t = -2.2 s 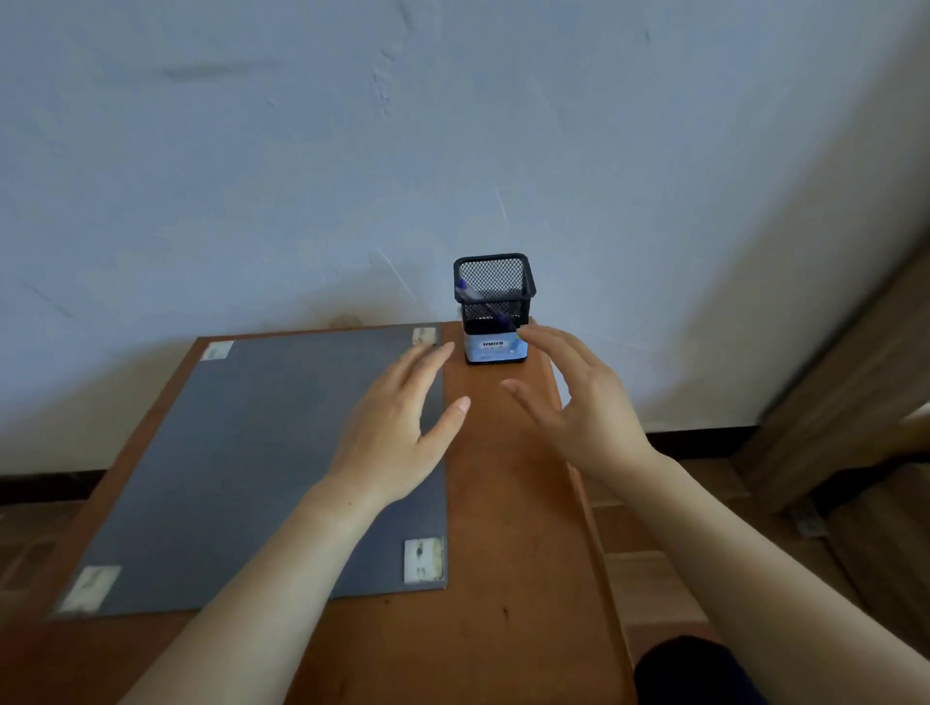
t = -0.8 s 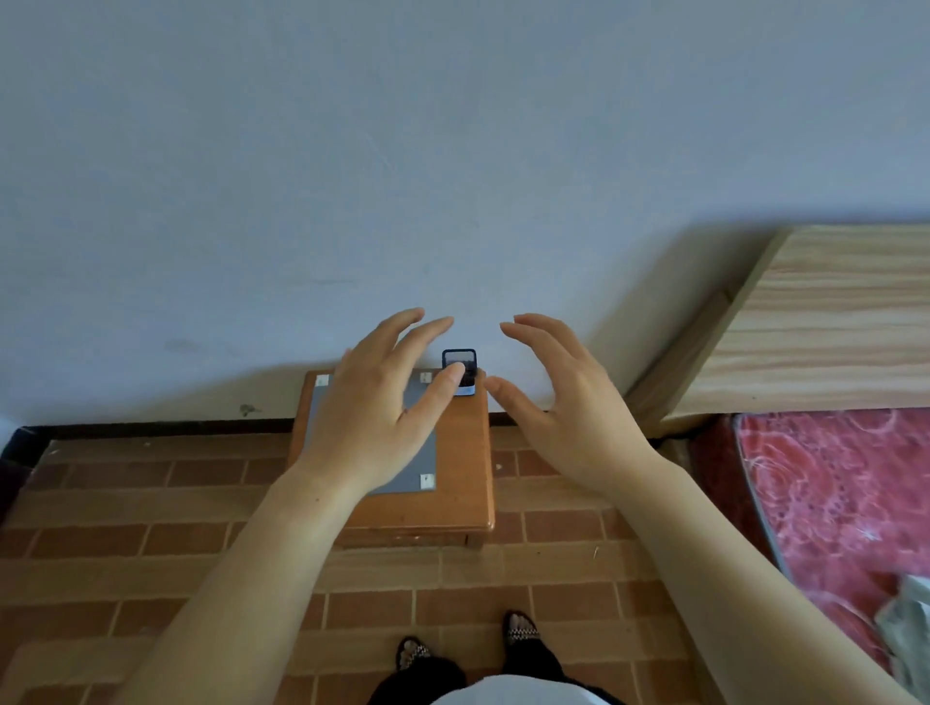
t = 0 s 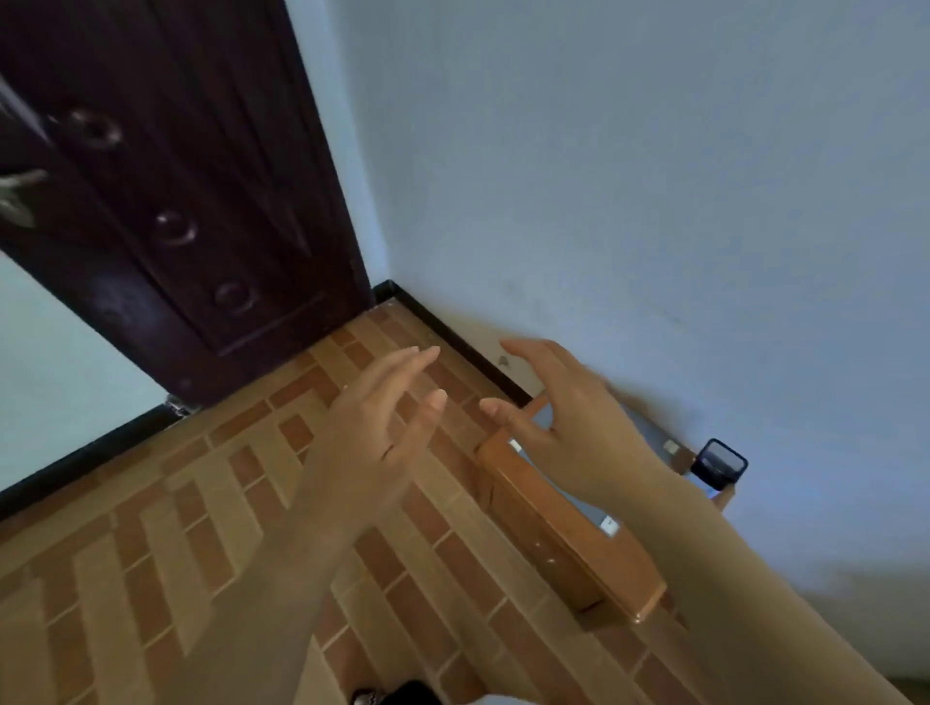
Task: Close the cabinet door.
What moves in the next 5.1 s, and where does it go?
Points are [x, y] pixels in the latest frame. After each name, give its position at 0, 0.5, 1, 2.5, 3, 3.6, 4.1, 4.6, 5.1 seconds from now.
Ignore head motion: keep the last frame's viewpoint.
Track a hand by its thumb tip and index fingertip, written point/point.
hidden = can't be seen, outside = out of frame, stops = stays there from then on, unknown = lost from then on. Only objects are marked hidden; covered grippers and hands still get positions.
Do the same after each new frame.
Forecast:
left hand: [443, 389]/[444, 342] outside outside outside outside outside outside unknown
right hand: [480, 398]/[492, 333] [1, 395]/[27, 339] outside outside outside outside outside outside outside

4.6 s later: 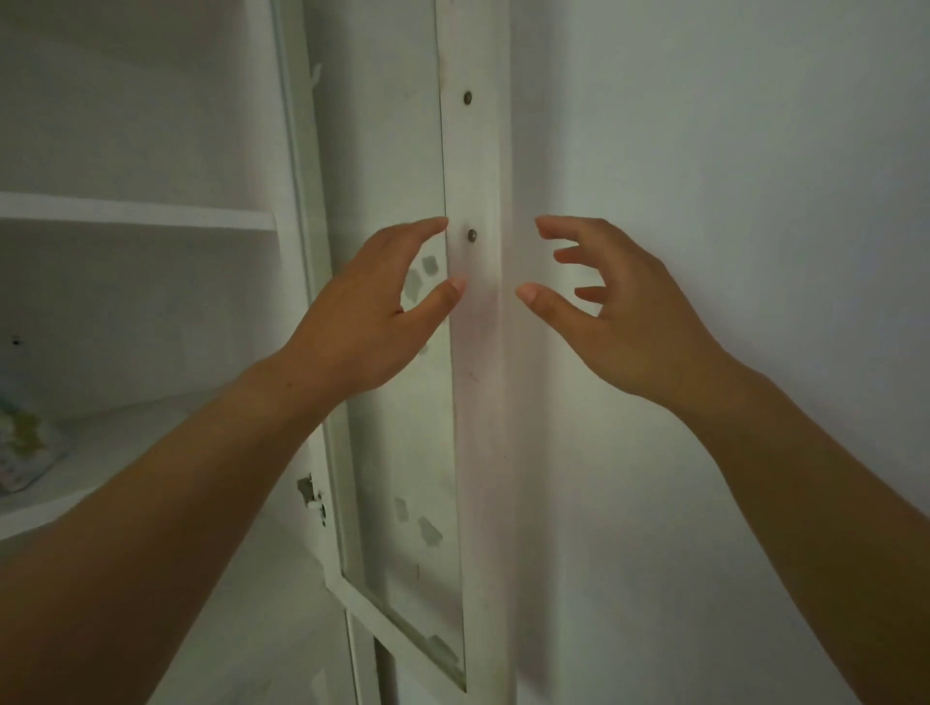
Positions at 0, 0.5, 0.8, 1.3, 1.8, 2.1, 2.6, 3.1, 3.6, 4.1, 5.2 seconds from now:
white cabinet door with glass pane: [407, 247] [407, 247] [430, 179] [438, 178] [404, 155] [340, 131] [170, 120] [6, 129] outside [76, 182] [114, 208]
left hand: [468, 271]/[451, 205] [497, 110]/[460, 36] [520, 129]/[462, 37] [512, 137]/[462, 40] [482, 121]/[428, 24] [415, 91]/outside [264, 93]/outside outside outside outside outside
right hand: [520, 280]/[537, 212] [500, 285]/[529, 191] [491, 314]/[513, 231] [486, 319]/[515, 235] [445, 335]/[484, 244] [373, 345]/[416, 242] [220, 361]/[263, 246] outside/[66, 242] outside outside [21, 438]/[10, 318]

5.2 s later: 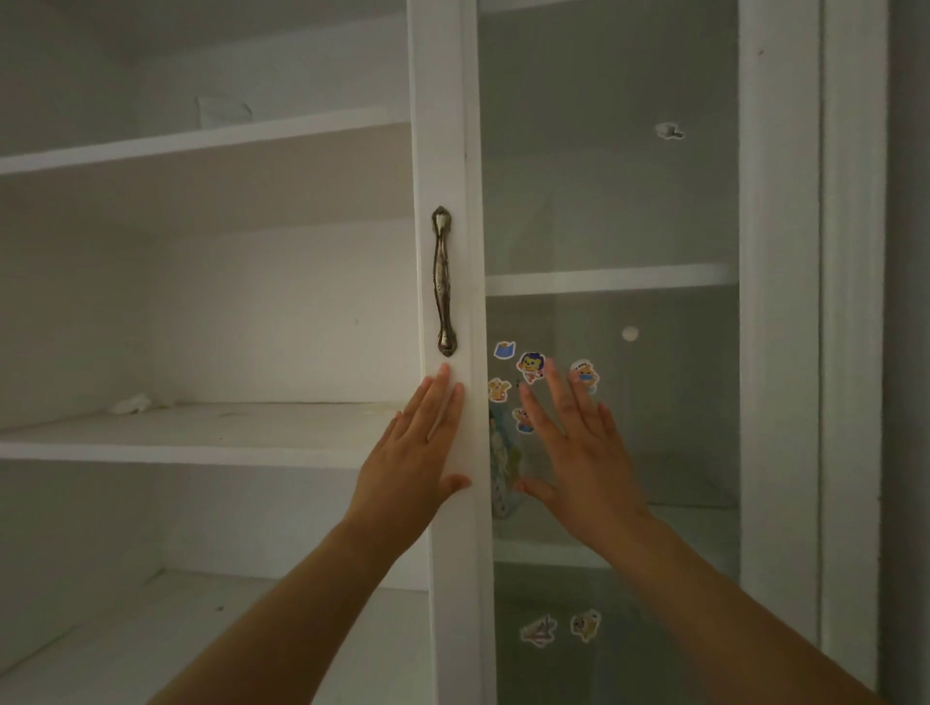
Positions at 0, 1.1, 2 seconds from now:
white cabinet door with glass pane: [610, 276] [607, 297] [608, 293]
left hand: [481, 475]/[456, 378] [477, 500]/[465, 394] [481, 505]/[467, 398]

